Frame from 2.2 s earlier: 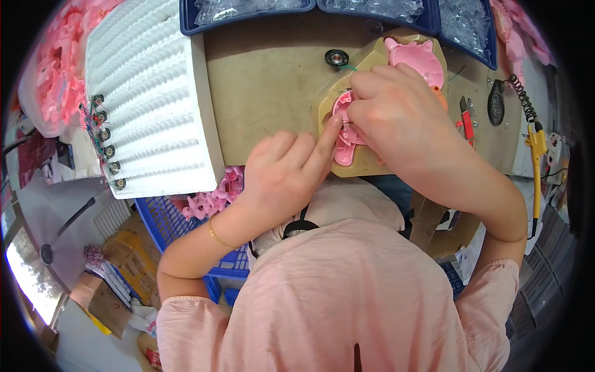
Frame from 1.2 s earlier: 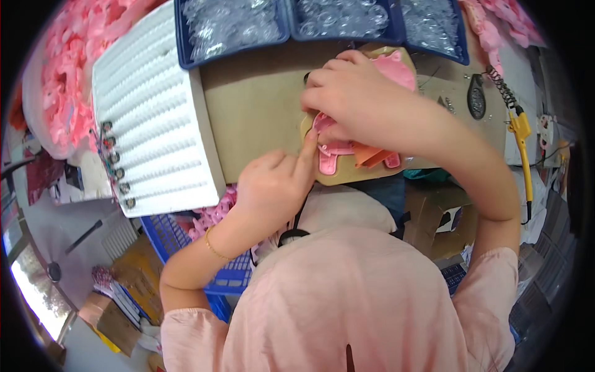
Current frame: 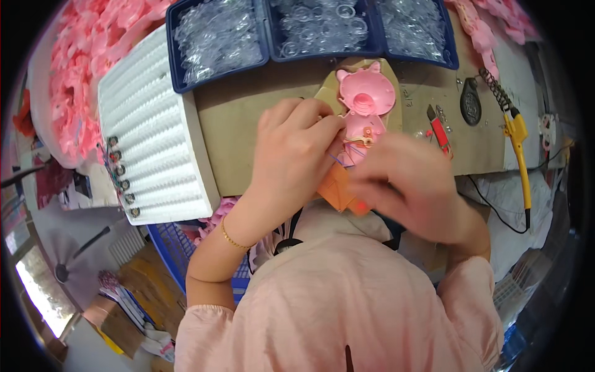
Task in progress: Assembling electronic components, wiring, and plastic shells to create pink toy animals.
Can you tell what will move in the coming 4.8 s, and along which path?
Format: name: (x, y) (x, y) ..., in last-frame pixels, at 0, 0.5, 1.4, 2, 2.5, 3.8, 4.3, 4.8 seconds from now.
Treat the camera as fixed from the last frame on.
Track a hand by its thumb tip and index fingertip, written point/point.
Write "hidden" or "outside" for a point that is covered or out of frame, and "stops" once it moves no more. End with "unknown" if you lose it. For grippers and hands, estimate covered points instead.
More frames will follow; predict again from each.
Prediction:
orange plastic gearbox module: (341, 191) (347, 184) (347, 184) (347, 184) (353, 156) (358, 145) stops
colored wires with small circuit board: (342, 156) (328, 113) (339, 111) (340, 101) (316, 85) (314, 108) stops
left hand: (338, 139)/(339, 122) (326, 129)/(332, 109) (329, 118)/(323, 111) (330, 111)/(323, 105) (320, 96)/(314, 92) (339, 168)/(346, 141) stops
right hand: (359, 182)/(356, 177) (380, 162)/(374, 151) (351, 142)/(347, 132) (351, 147)/(347, 128) (368, 180)/(357, 130) (378, 165)/(380, 130) (368, 153)/(375, 145) (379, 156)/(379, 122)

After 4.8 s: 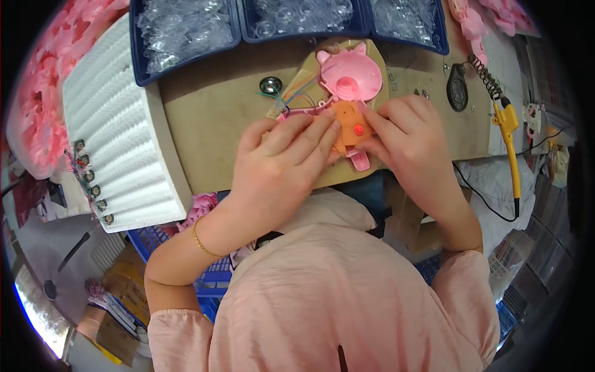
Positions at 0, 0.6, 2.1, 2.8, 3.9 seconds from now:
orange plastic gearbox module: (344, 128) (328, 124) stops
small round black speaker: (271, 86) (278, 82) (376, 73) (345, 90) (349, 89)
colored wires with small circuit board: (296, 95) (304, 91) (320, 111) (333, 138) hidden
left hand: (327, 155)/(332, 126) (311, 121)/(297, 107) (311, 124)/(306, 114) (318, 142)/(321, 131) (334, 162)/(341, 145)
right hand: (366, 145)/(368, 108) (329, 94)/(325, 80) (366, 83)/(361, 60) (357, 93)/(351, 80) (395, 148)/(392, 144)

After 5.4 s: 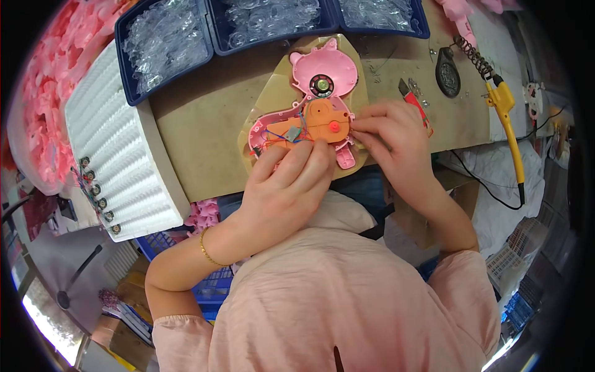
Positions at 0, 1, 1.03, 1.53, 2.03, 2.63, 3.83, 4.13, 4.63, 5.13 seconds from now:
pink toy shell half with battery opening: hidden hidden hidden (95, 7) (95, 14) (110, 146) (264, 112) (267, 121) (269, 125) (281, 119)
left hand: (313, 176)/(330, 149) (316, 184)/(319, 159) (315, 185)/(322, 158) (287, 171)/(304, 132) (84, 47)/(80, 53) (101, 168)/(96, 159) (250, 141)/(260, 123) (282, 154)/(268, 128) (284, 160)/(271, 140) (287, 158)/(276, 132)
right hand: (361, 133)/(359, 124) (358, 132)/(370, 121) (359, 134)/(369, 121) (273, 26)/(272, 25) (261, 20)/(258, 13) (381, 148)/(375, 119) (332, 171)/(333, 161) (312, 158)/(306, 148) (298, 154)/(299, 143) (309, 152)/(310, 141)

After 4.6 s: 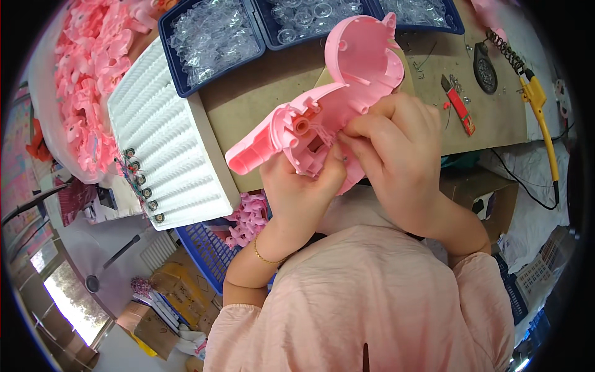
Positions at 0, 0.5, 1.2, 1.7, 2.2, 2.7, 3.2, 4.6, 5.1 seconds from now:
colored wires with small circuit board: hidden hidden (333, 124) (344, 122) (351, 120) (354, 119) (353, 121) (334, 126) (334, 126)
pink toy shell half with battery opening: (327, 112) (339, 106) (382, 103) (374, 105) (384, 93) (397, 90) (402, 94) (391, 155) (385, 154)
left hand: (339, 148)/(326, 129) (342, 147)/(331, 121) (336, 151)/(326, 134) (353, 166)/(360, 138) (362, 182)/(375, 141) (366, 173)/(363, 148) (365, 172)/(363, 149) (366, 183)/(376, 158) (362, 177)/(374, 152)
right hand: (352, 142)/(355, 130) (363, 141)/(365, 130) (386, 138)/(351, 89) (385, 121)/(365, 95) (394, 117)/(351, 80) (395, 121)/(371, 77) (400, 122)/(381, 82) (403, 154)/(396, 113) (399, 183)/(369, 112)

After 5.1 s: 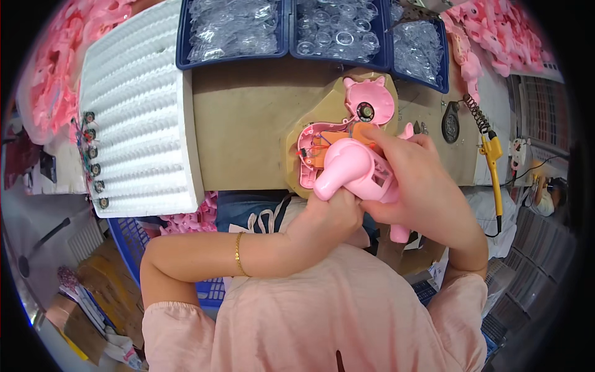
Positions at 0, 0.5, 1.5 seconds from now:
pink toy shell half with battery opening: (370, 177) (372, 172) (342, 144)
left hand: (332, 194)/(348, 174) (340, 197)/(345, 181) (293, 177)/(299, 156)
right hand: (373, 204)/(363, 139) (370, 199)/(365, 130) (364, 167)/(329, 122)

